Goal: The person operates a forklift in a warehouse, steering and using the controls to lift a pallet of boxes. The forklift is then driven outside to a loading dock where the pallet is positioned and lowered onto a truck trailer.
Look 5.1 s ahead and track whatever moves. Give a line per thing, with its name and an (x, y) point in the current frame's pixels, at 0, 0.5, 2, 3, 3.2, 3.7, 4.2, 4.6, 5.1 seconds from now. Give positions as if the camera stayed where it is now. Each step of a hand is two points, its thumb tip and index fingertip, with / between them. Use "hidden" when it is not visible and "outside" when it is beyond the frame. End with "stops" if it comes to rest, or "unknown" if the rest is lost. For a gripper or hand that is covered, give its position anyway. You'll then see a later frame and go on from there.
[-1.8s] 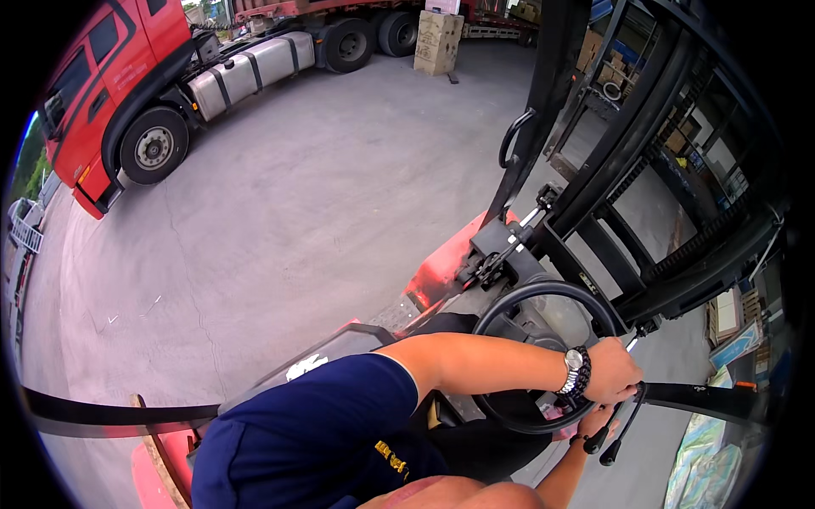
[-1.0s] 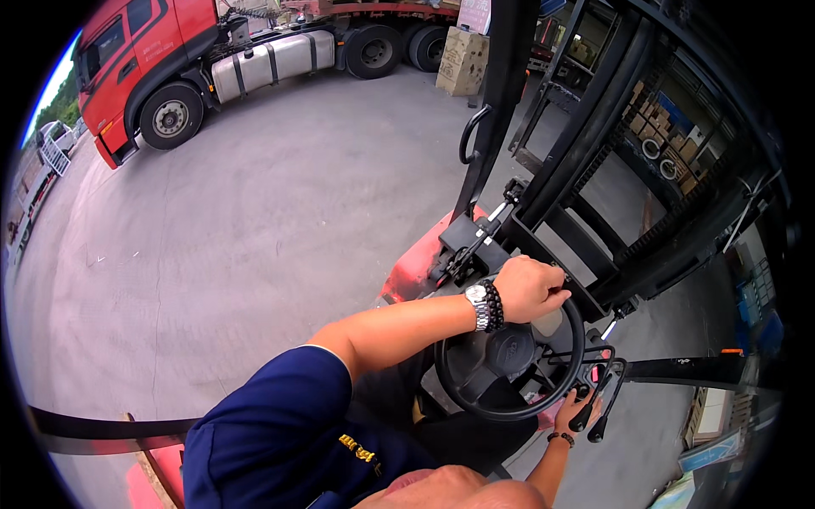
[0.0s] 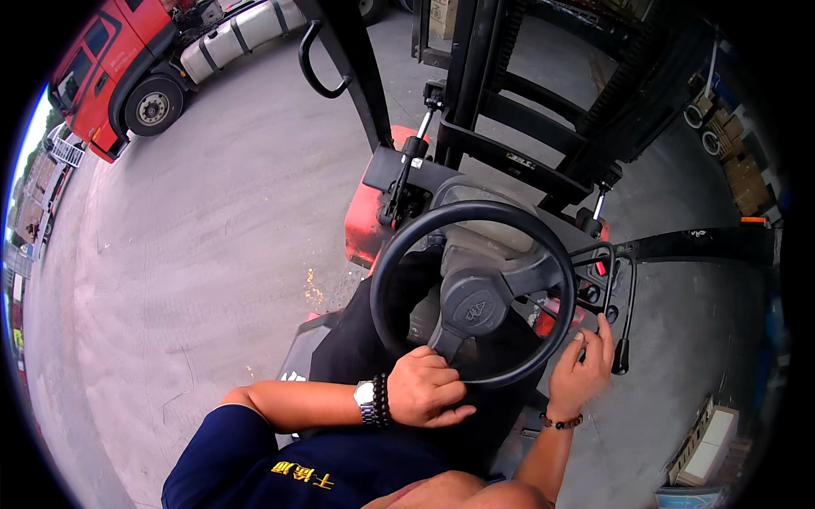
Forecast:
black steering wheel: (474, 295) (430, 392) outside outside outside outside outside outside (436, 430)
black lift lever: (607, 295) (591, 309) (597, 323) (582, 365) (584, 369) (581, 351) (581, 353) (580, 355) (600, 313)
left hand: (469, 406)/(448, 397) outside outside outside outside outside outside outside outside
right hand: (582, 335)/(584, 331) (591, 429)/(594, 428) outside outside outside outside unknown

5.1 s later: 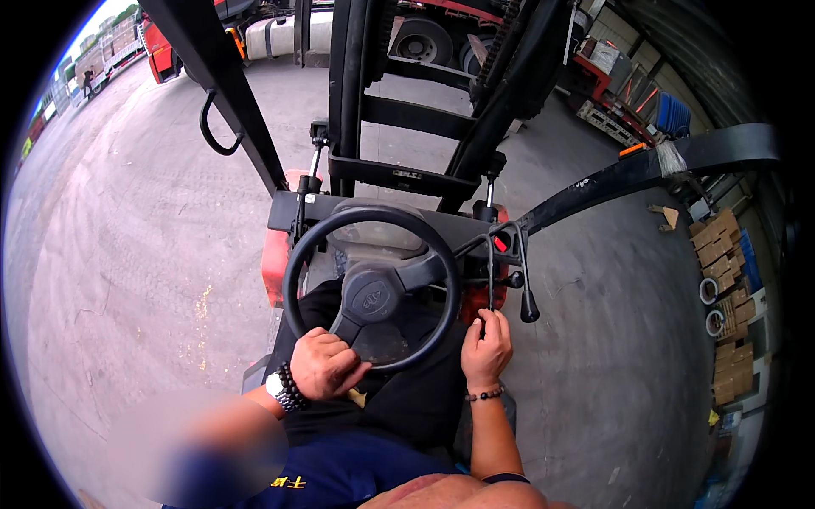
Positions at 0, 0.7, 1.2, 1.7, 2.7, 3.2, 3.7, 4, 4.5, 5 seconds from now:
black steering wheel: (372, 289) (360, 261) (380, 255) (348, 229) (405, 151) (403, 152) (400, 153) stops
black lift lever: (492, 282) (476, 257) (489, 255) (487, 232) (474, 125) (468, 123) (464, 129) stops
left hand: (364, 363)/(343, 366) (444, 349)/(424, 338) (439, 191)/(417, 192) (340, 318)/(312, 318) (399, 182)/(389, 176) (390, 176)/(381, 172) (390, 176)/(380, 172) (392, 184)/(382, 180) (398, 193)/(384, 187) (403, 191)/(391, 186)
right hand: (478, 321)/(481, 310) (466, 293)/(471, 282) (481, 290)/(483, 281) (477, 273)/(480, 259) (479, 132)/(479, 134) (474, 129)/(474, 130) (469, 137)/(469, 139) stops

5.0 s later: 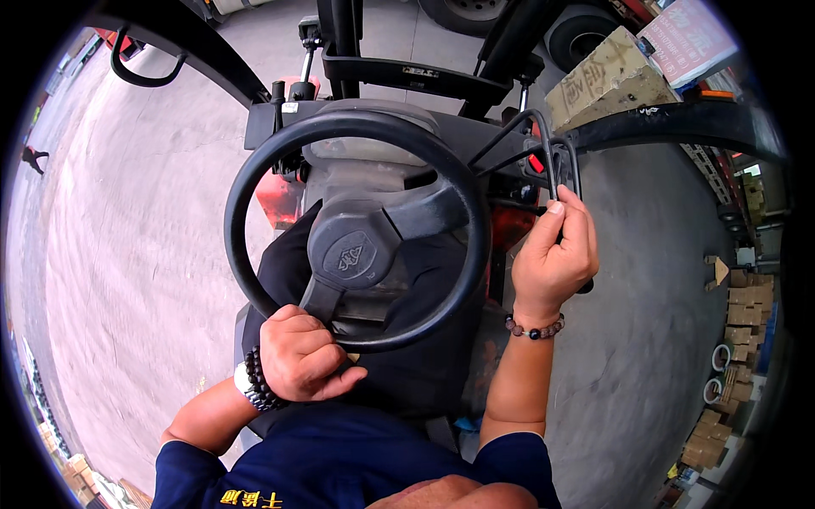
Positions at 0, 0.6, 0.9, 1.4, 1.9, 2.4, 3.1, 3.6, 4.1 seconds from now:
black steering wheel: (357, 235) (340, 213) (350, 218) (338, 225) (324, 247) (327, 235) (336, 259) (302, 315) (270, 335)
black lift lever: (550, 165) (542, 164) (542, 167) (543, 169) (536, 202) (533, 209) (530, 229) (534, 238) (529, 238)
left hand: (360, 366)/(327, 363) (340, 339)/(311, 335) (349, 340)/(322, 338) (339, 355)/(311, 354) (330, 377)/(301, 377) (332, 367)/(303, 367) (341, 392)/(314, 395) (319, 443)/(287, 451) (295, 451)/(266, 457)
right hand: (558, 201)/(554, 204) (535, 184)/(530, 184) (538, 189)/(535, 190) (534, 200)/(535, 198) (513, 255)/(518, 244) (506, 263)/(513, 249) (507, 306)/(518, 292) (506, 357)/(520, 341) (484, 368)/(502, 353)

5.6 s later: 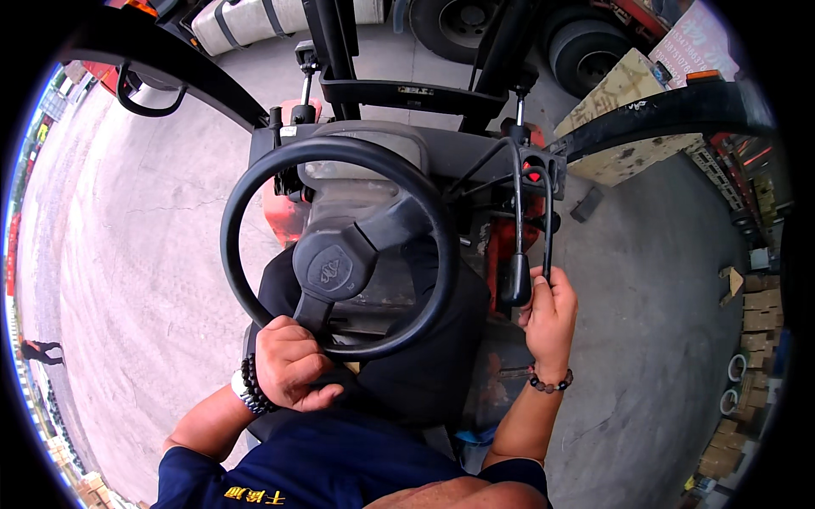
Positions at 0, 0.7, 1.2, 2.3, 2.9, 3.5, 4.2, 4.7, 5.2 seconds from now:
black steering wheel: (339, 252) (299, 256) (364, 227) (238, 291) (226, 259) (244, 252) (256, 253) (282, 229) (270, 224)
black tilt lever: (549, 232) (560, 215) stops
round-knob gear lever: hidden (495, 202) (518, 200) (518, 326) (504, 313) (508, 311) (503, 311) (473, 281) (452, 274)
left hand: (343, 385)/(319, 369) (313, 402)/(287, 383) (488, 336)/(463, 320) (140, 318)/(127, 346) (232, 422)/(203, 432) (263, 427)/(230, 435) (282, 420)/(250, 425) (290, 361)/(266, 361) (274, 341)/(253, 340)
right hand: (538, 276)/(528, 274) (570, 251)/(530, 228) (511, 182)/(512, 187) (527, 332)/(523, 340) (515, 317)/(512, 327) (518, 312)/(515, 321) (509, 310)/(507, 319) (483, 284)/(481, 292) (464, 274)/(463, 276)

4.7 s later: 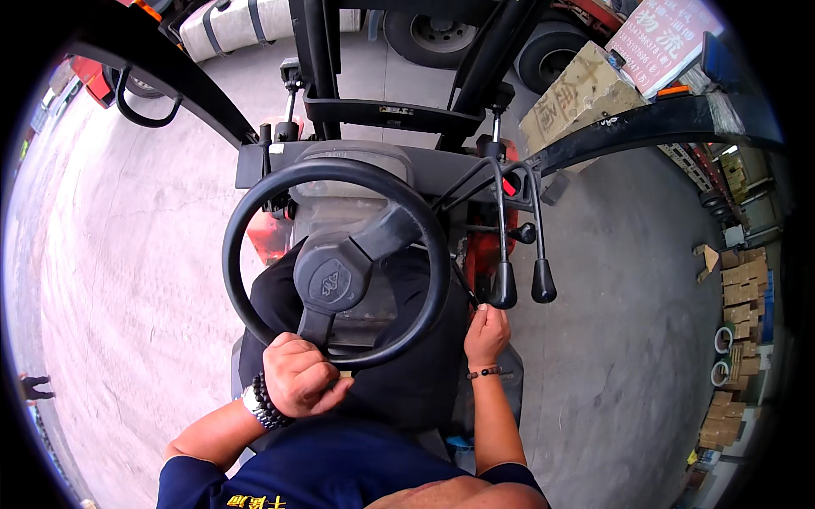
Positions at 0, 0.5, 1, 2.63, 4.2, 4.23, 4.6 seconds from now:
black steering wheel: (335, 267) (316, 260) (290, 256) (272, 453) (280, 427) (281, 426) (285, 420)
black lift lever: (502, 238) (502, 238) (502, 238) (475, 322) stops
round-knob gear lever: (476, 303) (458, 298) (489, 338) stops
left hand: (346, 378)/(328, 380) (326, 362)/(307, 363) (299, 364)/(279, 362) (255, 416)/(238, 417) (389, 488)/(370, 479) stops
right hand: (483, 305)/(481, 311) (466, 297)/(464, 299) (498, 285)/(486, 284) (396, 433)/(400, 434) (386, 444)/(392, 442) (387, 443)/(393, 442) (393, 433)/(398, 433)

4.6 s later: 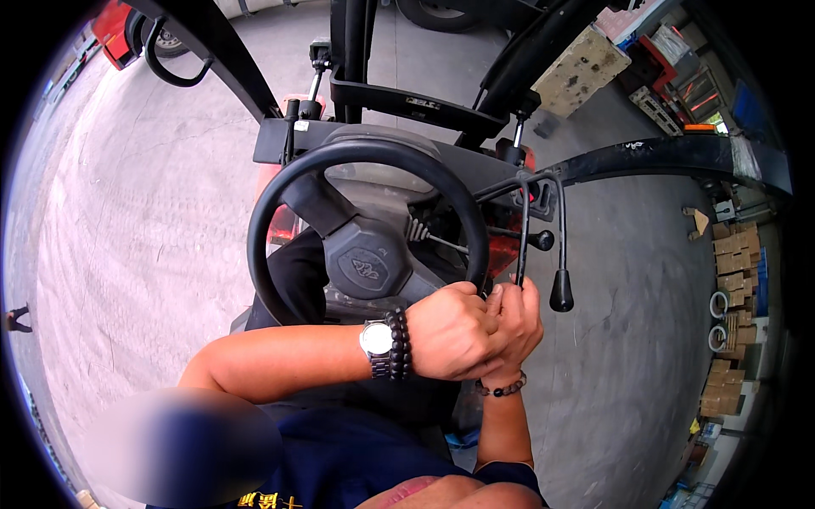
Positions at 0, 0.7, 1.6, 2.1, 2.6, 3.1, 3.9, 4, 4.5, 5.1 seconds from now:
black steering wheel: (367, 255) (347, 396) outside outside outside (256, 507) outside outside (225, 505) outside
black lift lever: (523, 242) (514, 370) (537, 478) (555, 480) (416, 505) (418, 500) outside outside outside outside
left hand: (495, 358)/(479, 340) (447, 491)/(430, 485) outside outside outside outside outside outside outside outside
right hand: (499, 286)/(502, 289) (482, 412)/(485, 412) (512, 508)/(514, 508) outside outside outside outside outside outside outside

